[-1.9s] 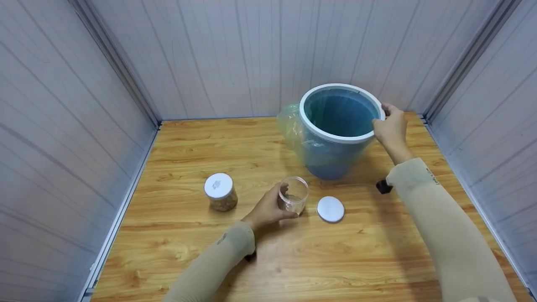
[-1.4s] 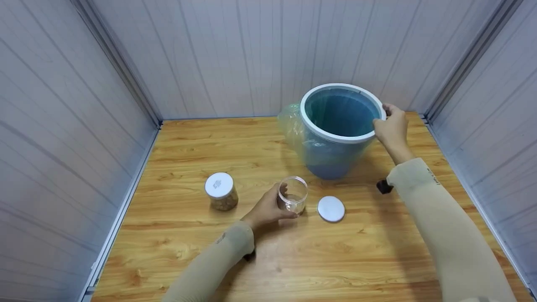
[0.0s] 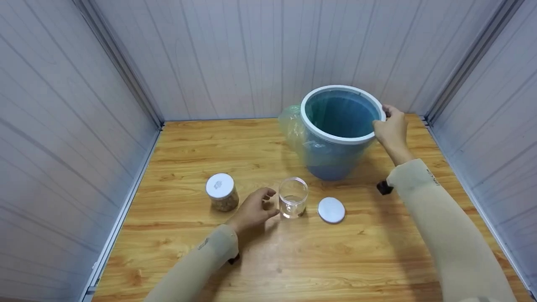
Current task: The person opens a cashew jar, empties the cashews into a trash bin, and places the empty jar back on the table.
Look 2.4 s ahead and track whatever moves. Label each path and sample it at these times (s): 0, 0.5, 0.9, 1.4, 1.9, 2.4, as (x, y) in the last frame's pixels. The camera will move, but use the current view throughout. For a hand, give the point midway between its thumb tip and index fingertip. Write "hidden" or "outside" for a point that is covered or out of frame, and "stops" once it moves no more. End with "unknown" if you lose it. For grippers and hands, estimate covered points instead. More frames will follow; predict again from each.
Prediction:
left hand: (275, 201) (267, 201) (263, 201) (259, 197) (255, 194) (250, 189)

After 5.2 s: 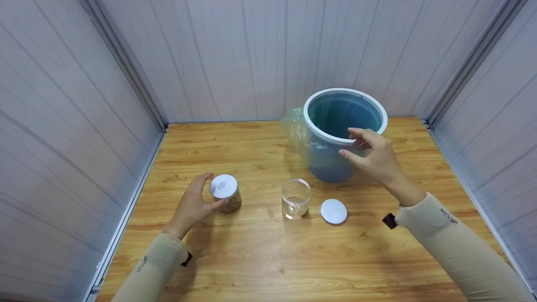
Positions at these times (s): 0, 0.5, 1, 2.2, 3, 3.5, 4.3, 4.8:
clear jar of cashews: (227, 197) (227, 197) (227, 197) (226, 196) (226, 194) (230, 191) (239, 187) (244, 186)
white lid with printed label: (223, 186) (223, 186) (223, 186) (223, 187) (223, 184) (227, 181) (237, 177) (243, 176)
left hand: (218, 186) (218, 185) (221, 185) (225, 188) (225, 187) (229, 183) (239, 181) (243, 178)
right hand: (342, 141) (334, 151) (325, 162) (314, 178) (314, 177) (314, 174) (309, 171) (306, 170)

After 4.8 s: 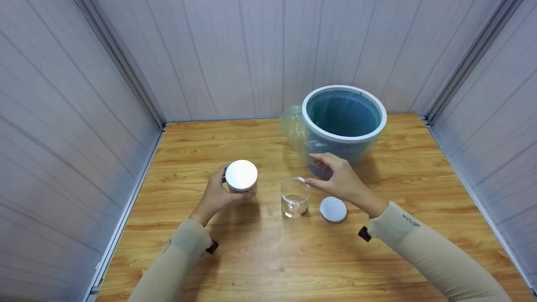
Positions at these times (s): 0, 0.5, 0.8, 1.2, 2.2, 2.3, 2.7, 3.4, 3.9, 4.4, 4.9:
clear jar of cashews: (243, 185) (249, 183) (253, 182) (259, 181) (265, 181) (265, 181) (266, 181) (270, 181) (274, 177) (280, 176) (284, 176)
white lid with printed label: (242, 174) (250, 173) (256, 173) (263, 174) (271, 175) (271, 175) (271, 176) (275, 175) (282, 169) (293, 166) (298, 166)
left hand: (242, 177) (251, 177) (256, 176) (263, 178) (270, 179) (270, 179) (272, 180) (274, 179) (276, 175) (279, 178) (283, 179)
right hand: (305, 168) (300, 167) (298, 167) (294, 170) (279, 173) (278, 173) (272, 176) (273, 176) (282, 170) (293, 167) (296, 166)

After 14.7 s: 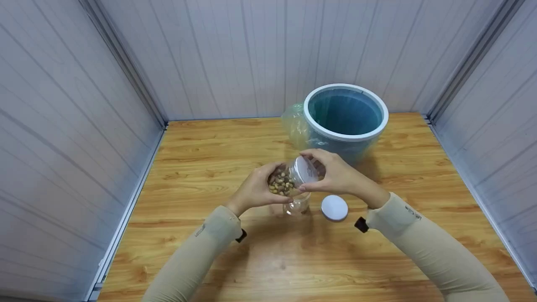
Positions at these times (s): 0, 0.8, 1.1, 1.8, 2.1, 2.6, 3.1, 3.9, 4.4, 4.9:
white lid with printed label: (306, 171) (313, 169) (316, 167) (321, 166) (323, 167) (325, 171) (326, 176) (331, 186) (338, 189) (347, 190)
right hand: (296, 170) (304, 167) (306, 166) (312, 165) (315, 166) (316, 170) (318, 175) (324, 185) (331, 188) (340, 189)

